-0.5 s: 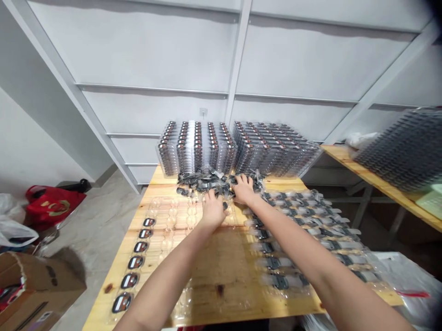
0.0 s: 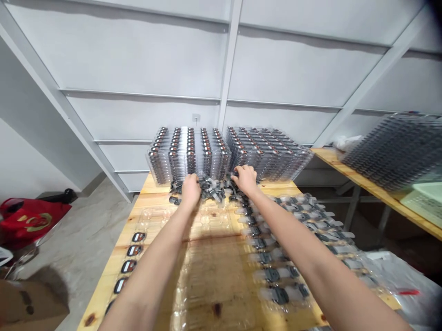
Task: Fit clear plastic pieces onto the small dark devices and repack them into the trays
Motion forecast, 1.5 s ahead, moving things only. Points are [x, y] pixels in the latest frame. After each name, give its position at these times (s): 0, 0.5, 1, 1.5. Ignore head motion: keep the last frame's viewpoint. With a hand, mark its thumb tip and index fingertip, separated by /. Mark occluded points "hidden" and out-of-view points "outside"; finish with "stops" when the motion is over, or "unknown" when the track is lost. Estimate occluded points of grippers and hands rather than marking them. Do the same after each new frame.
small dark device: [235, 173] [244, 176] [253, 178] [259, 181]
left hand: [196, 187]/[200, 184] [206, 186]/[205, 181] [251, 191]/[249, 192] [220, 176]/[217, 177]

